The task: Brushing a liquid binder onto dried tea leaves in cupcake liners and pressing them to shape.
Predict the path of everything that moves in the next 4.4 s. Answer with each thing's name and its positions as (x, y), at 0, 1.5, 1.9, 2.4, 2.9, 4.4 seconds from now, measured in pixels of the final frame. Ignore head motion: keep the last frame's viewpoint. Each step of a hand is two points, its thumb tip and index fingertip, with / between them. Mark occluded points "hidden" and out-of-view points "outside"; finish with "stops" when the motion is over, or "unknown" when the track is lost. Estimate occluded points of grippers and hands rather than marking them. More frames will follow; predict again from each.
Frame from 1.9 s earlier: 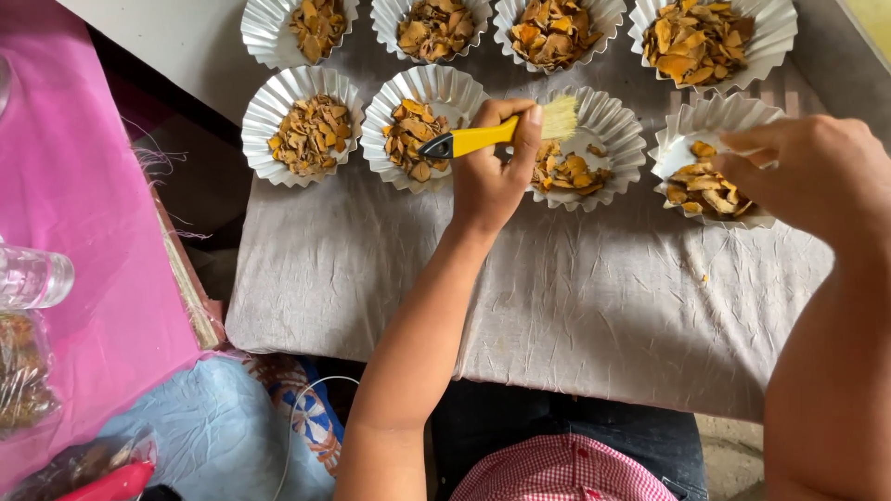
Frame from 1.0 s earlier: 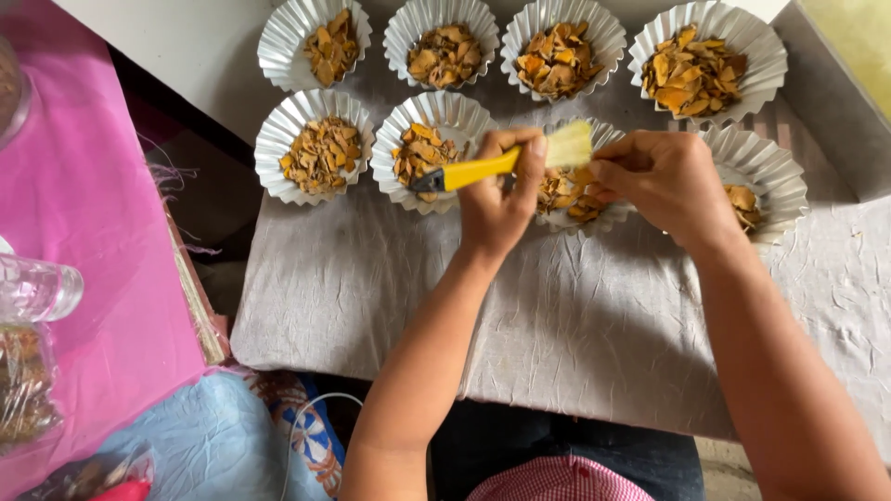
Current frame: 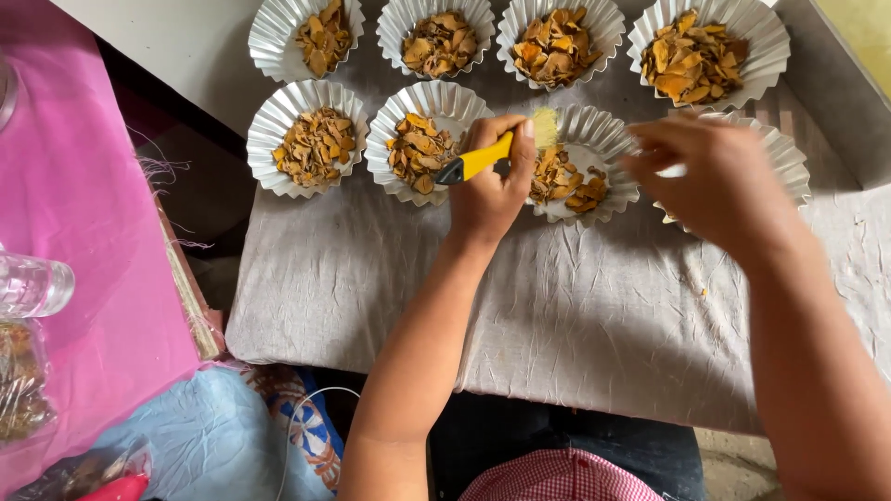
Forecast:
yellow-handled brush: (496, 152) (527, 163) (508, 152) (504, 143) (503, 138) (502, 155)
left hand: (529, 132)/(524, 120) (562, 153)/(562, 154) (539, 137)/(536, 145) (532, 130)/(528, 127) (530, 125)/(522, 125) (536, 142)/(540, 134)
right hand: (628, 161)/(623, 132) (600, 140)/(599, 120) (722, 154)/(715, 149) (606, 187)/(605, 153) (568, 201)/(558, 191) (611, 131)/(603, 129)

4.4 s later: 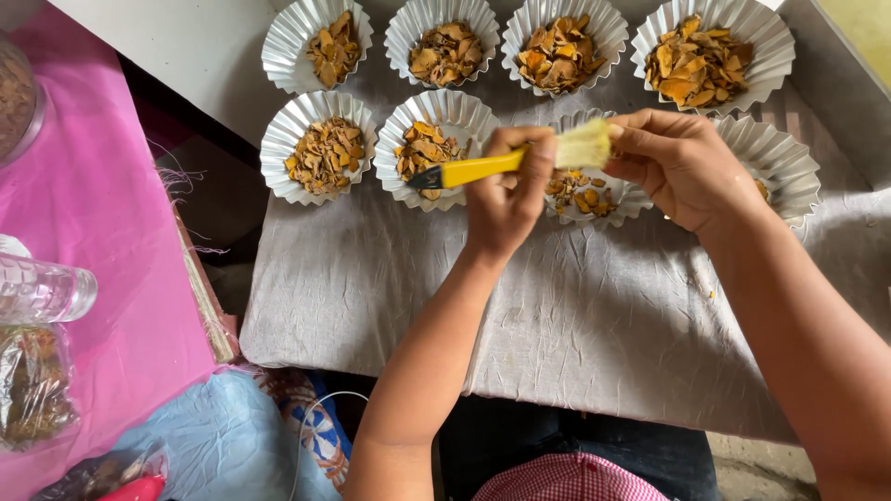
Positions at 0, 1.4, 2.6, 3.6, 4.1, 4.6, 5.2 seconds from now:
yellow-handled brush: (507, 161) (510, 149) (492, 153) (561, 178) (554, 170) (507, 148) (495, 141)
left hand: (540, 148)/(544, 140) (538, 129)/(531, 126) (530, 138)/(531, 128) (598, 183)/(591, 176) (574, 178)/(561, 184) (539, 130)/(525, 126) (525, 123)/(517, 129)
right hand: (615, 136)/(608, 134) (566, 206)/(545, 177) (638, 152)/(626, 137) (645, 232)/(637, 205) (645, 230)/(643, 207) (571, 217)/(577, 181) (551, 184)/(554, 179)

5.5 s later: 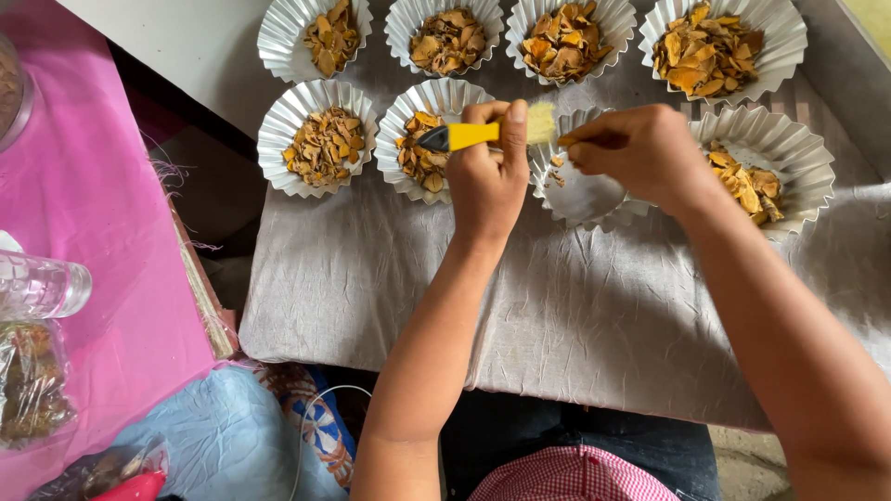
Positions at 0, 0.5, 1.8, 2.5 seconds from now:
yellow-handled brush: (484, 132) (516, 150) (504, 137) (501, 147)
dried orange slice: (568, 142) (606, 117) hidden hidden
left hand: (519, 110)/(515, 116) (546, 138)/(548, 137) (535, 122)/(526, 101) (538, 131)/(541, 133)
right hand: (572, 154)/(571, 139) (618, 132)/(612, 122) (559, 192)/(548, 176) (636, 130)/(628, 138)

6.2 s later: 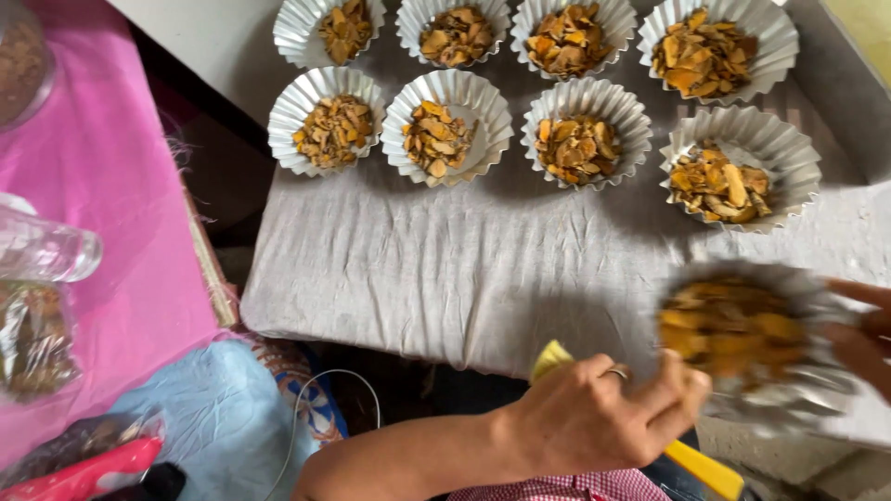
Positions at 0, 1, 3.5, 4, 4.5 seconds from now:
yellow-handled brush: (640, 424) (362, 211) (459, 77) stops
fluted metal tin of dried slices: (745, 341) (311, 225) (338, 223) stops
clear plastic zip bag: hidden hidden (806, 163) (732, 228) (738, 228)
left hand: (670, 388)/(692, 375) (383, 220)/(351, 213) (683, 257)/(662, 148) (649, 178)/(635, 125) (637, 179)/(627, 141)
right hand: (828, 329)/(824, 282) (734, 191)/(735, 173) outside (730, 366)/outside (702, 345)/(878, 157)

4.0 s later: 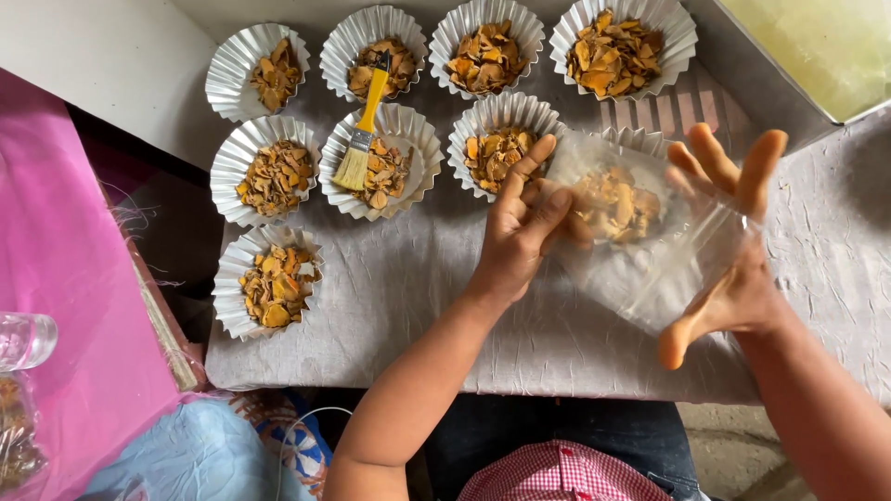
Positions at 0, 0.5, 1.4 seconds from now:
clear plastic zip bag: (643, 234) (649, 234) (614, 237)
left hand: (561, 196)/(548, 144) (554, 197)/(545, 159) (595, 257)/(598, 251)
right hand: (667, 366)/(772, 143) (637, 351)/(745, 158) (603, 320)/(633, 164)

